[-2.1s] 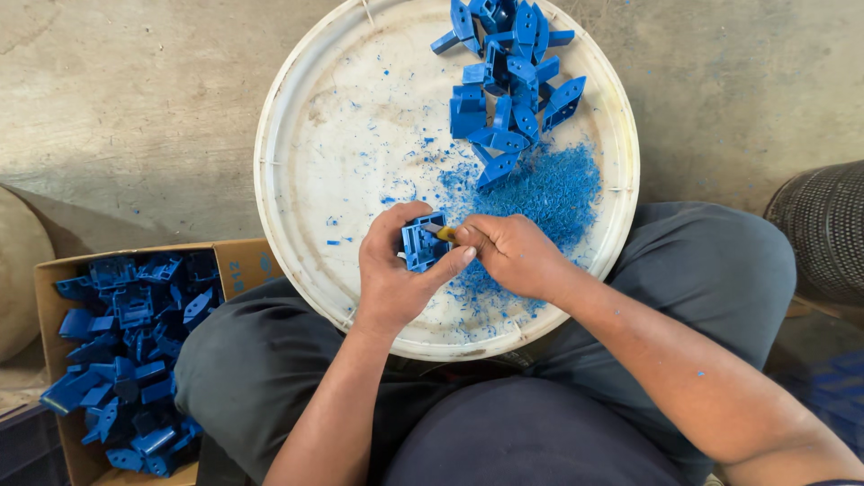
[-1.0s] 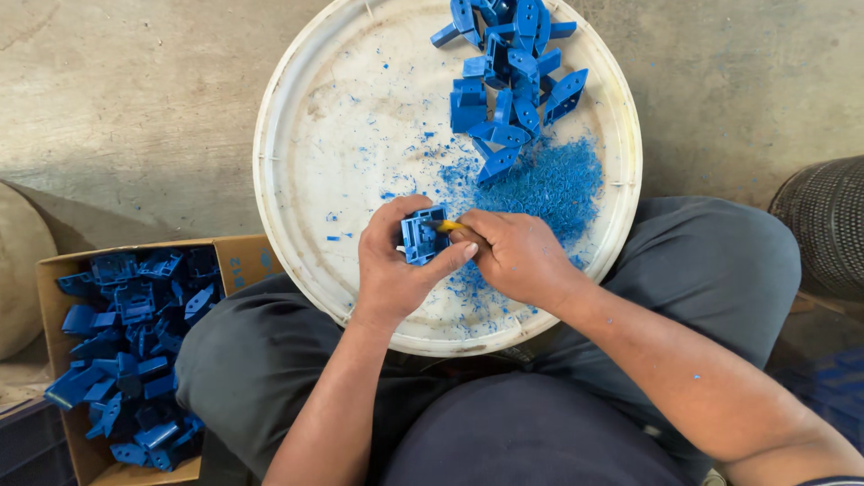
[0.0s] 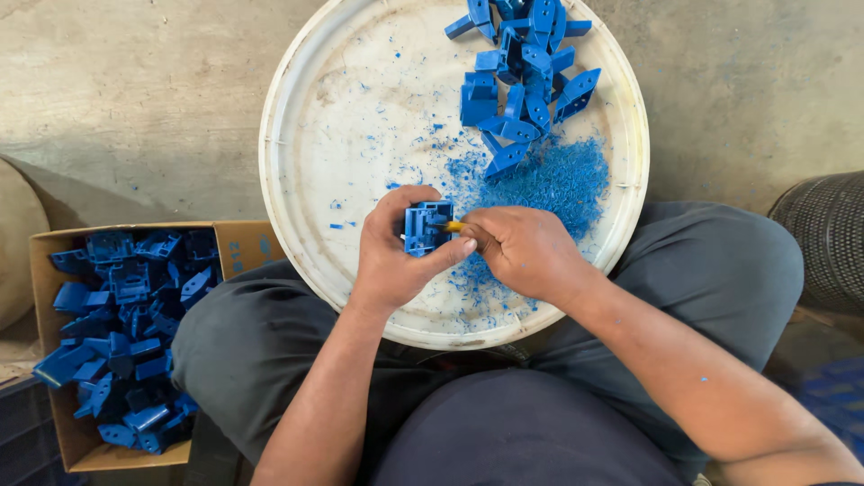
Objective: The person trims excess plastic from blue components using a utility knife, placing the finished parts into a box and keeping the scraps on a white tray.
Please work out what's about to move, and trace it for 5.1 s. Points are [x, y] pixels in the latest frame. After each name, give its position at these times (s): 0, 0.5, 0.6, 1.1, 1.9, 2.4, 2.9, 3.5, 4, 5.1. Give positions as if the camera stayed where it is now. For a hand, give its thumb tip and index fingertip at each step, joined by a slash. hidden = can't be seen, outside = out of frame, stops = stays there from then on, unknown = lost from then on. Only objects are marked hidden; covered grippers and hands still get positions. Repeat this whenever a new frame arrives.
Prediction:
yellow utility knife: [455, 227] [456, 234] [462, 232] [459, 240] [454, 239] [456, 244] [458, 238] [475, 231] [524, 184] [516, 237]
blue plastic component: [428, 228] [423, 233] [422, 234] [426, 235] [428, 236] [427, 237] [431, 238] [425, 229] [425, 232] [456, 327]
left hand: [471, 246]/[442, 204] [456, 257]/[441, 213] [456, 259]/[441, 214] [458, 269]/[446, 217] [465, 265]/[445, 215] [462, 267]/[445, 218] [466, 267]/[447, 219] [463, 269]/[442, 209] [449, 255]/[421, 206] [497, 340]/[474, 298]
right hand: [470, 232]/[467, 229] [464, 243]/[459, 230] [468, 244]/[465, 225] [464, 254]/[462, 230] [464, 247]/[461, 239] [464, 254]/[464, 243] [466, 244]/[469, 239] [491, 240]/[488, 235] [497, 196]/[499, 174] [502, 257]/[488, 237]

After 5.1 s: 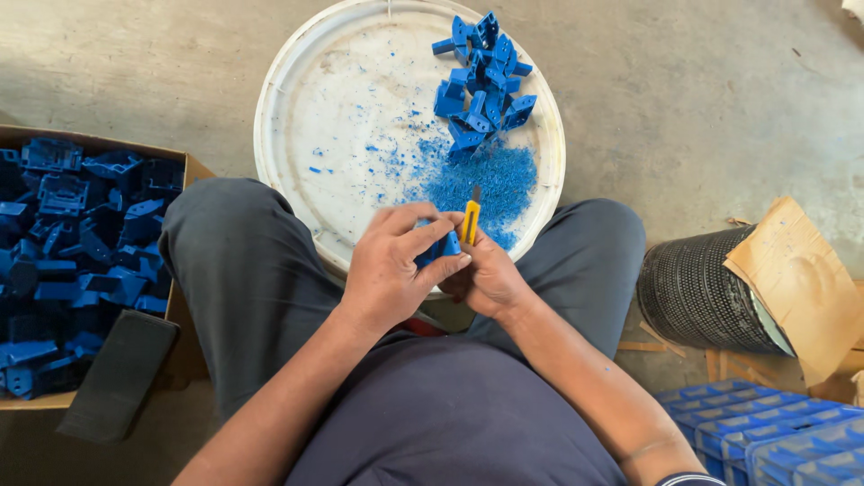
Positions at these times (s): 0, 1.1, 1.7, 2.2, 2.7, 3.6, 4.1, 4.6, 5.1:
yellow utility knife: [471, 220] [484, 237] [484, 207] [422, 236] [421, 230] [427, 189] [420, 192] [419, 195] [417, 203]
blue plastic component: [437, 243] [408, 243] hidden hidden hidden hidden hidden hidden hidden
blue plastic component: [456, 38] [456, 38] [456, 38] [456, 38] [437, 52] [380, 196] [391, 187] [393, 190] [395, 197]
left hand: [465, 258]/[457, 216] [420, 263]/[409, 231] outside [367, 118]/[356, 102] [434, 73]/[414, 47] [363, 178]/[377, 179] [387, 171]/[390, 158] [388, 175]/[390, 165] [391, 179]/[392, 170]
right hand: [459, 233]/[450, 220] [484, 222]/[468, 234] [470, 224]/[457, 218] [428, 250]/[428, 244] [432, 243]/[437, 239] [432, 194]/[419, 183] [385, 235]/[411, 191] [387, 240]/[415, 201] [382, 244]/[423, 220]

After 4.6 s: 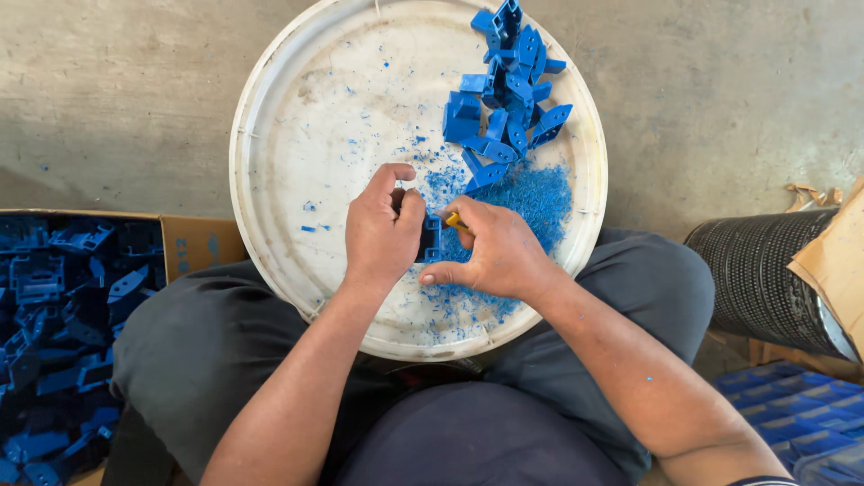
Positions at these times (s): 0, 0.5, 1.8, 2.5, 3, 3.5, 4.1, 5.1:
yellow utility knife: [454, 220] [451, 228] [450, 243] [451, 240] [468, 212] [470, 210] [466, 221] [459, 217]
left hand: [413, 193]/[413, 178] [417, 197]/[416, 185] [417, 197]/[414, 188] [408, 189]/[407, 183] [414, 183]/[426, 208] [414, 187]/[425, 208] [422, 188]/[429, 223] [406, 183]/[415, 219]
right hand: [422, 288]/[448, 222] [415, 287]/[459, 244] [413, 285]/[463, 258] [421, 261]/[459, 255] [428, 254]/[463, 223] [431, 253]/[470, 223] [427, 254]/[462, 224] [427, 245]/[467, 223]

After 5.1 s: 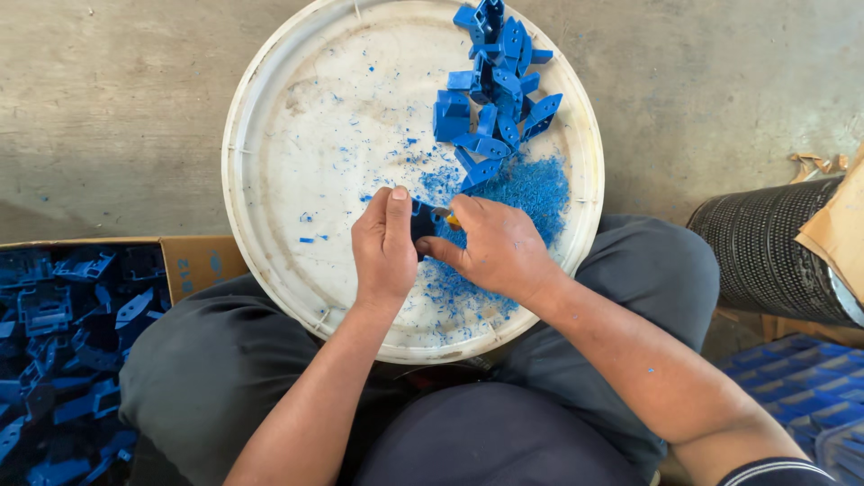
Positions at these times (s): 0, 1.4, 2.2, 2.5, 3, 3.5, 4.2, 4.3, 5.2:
yellow utility knife: [452, 220] [459, 223] [455, 223] [453, 227] [449, 227] [449, 226] [445, 243] stops
left hand: [396, 191]/[408, 226] [419, 214]/[416, 204] [409, 188]/[422, 214] [413, 188]/[417, 223] [409, 183]/[415, 217] stops
right hand: [422, 251]/[460, 225] [424, 248]/[468, 240] [420, 289]/[458, 232] [419, 288]/[454, 231] [414, 281]/[453, 232] [413, 288]/[454, 232] [411, 279]/[451, 247] stops

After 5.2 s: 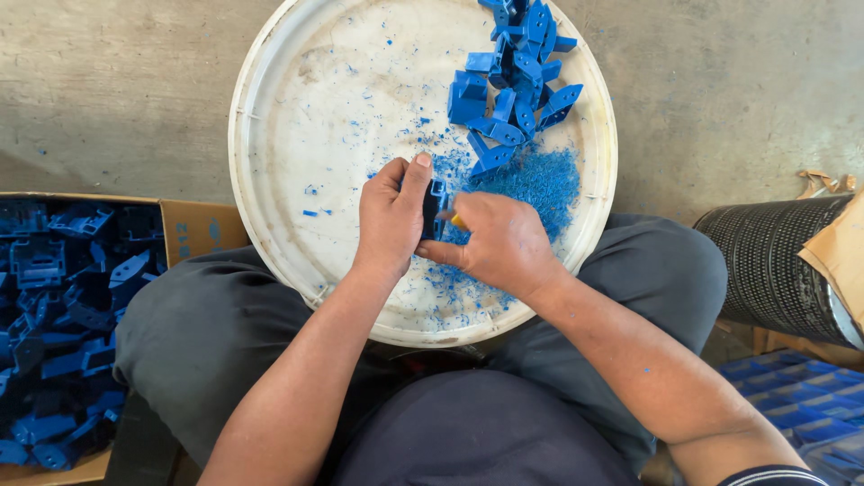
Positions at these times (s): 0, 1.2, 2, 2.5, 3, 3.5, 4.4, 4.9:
yellow utility knife: [458, 220] [454, 212] [457, 233] [467, 207] [459, 220] [466, 202] [458, 204] [466, 209]
blue plastic component: [433, 211] [432, 212] [420, 195] [425, 190] [420, 186] [424, 195] [424, 190] [424, 203]
left hand: [424, 157]/[423, 197] [421, 157]/[428, 192] [389, 144]/[400, 177] [385, 154]/[393, 156] [371, 146]/[392, 155] [413, 149]/[407, 171] [424, 145]/[414, 179] [424, 150]/[414, 180]
right hand: [419, 256]/[463, 227] [416, 268]/[457, 217] [419, 250]/[466, 246] [430, 223]/[466, 220] [426, 230]/[470, 237] [428, 238]/[465, 210] [427, 234]/[456, 203] [425, 248]/[461, 210]

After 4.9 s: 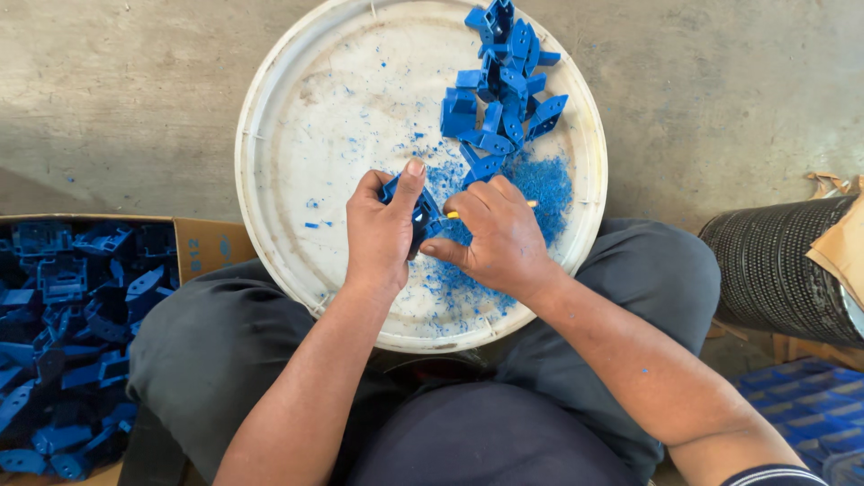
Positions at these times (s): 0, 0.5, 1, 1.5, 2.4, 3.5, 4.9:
yellow utility knife: [458, 215] [480, 217] [470, 222] [461, 218] [457, 232] [454, 213] [450, 227]
blue plastic component: [417, 211] [422, 217] [423, 217] [430, 228] [415, 210] [428, 226] [423, 228]
left hand: [414, 160]/[407, 190] [431, 175]/[416, 198] [428, 171]/[416, 192] [427, 177]/[427, 197] [394, 160]/[404, 181] [430, 183]/[426, 179] [420, 185]/[413, 186]
right hand: [419, 254]/[453, 216] [422, 260]/[464, 242] [415, 263]/[453, 232] [466, 192]/[463, 208] [421, 268]/[443, 218] [417, 277]/[458, 223] [410, 269]/[459, 243]

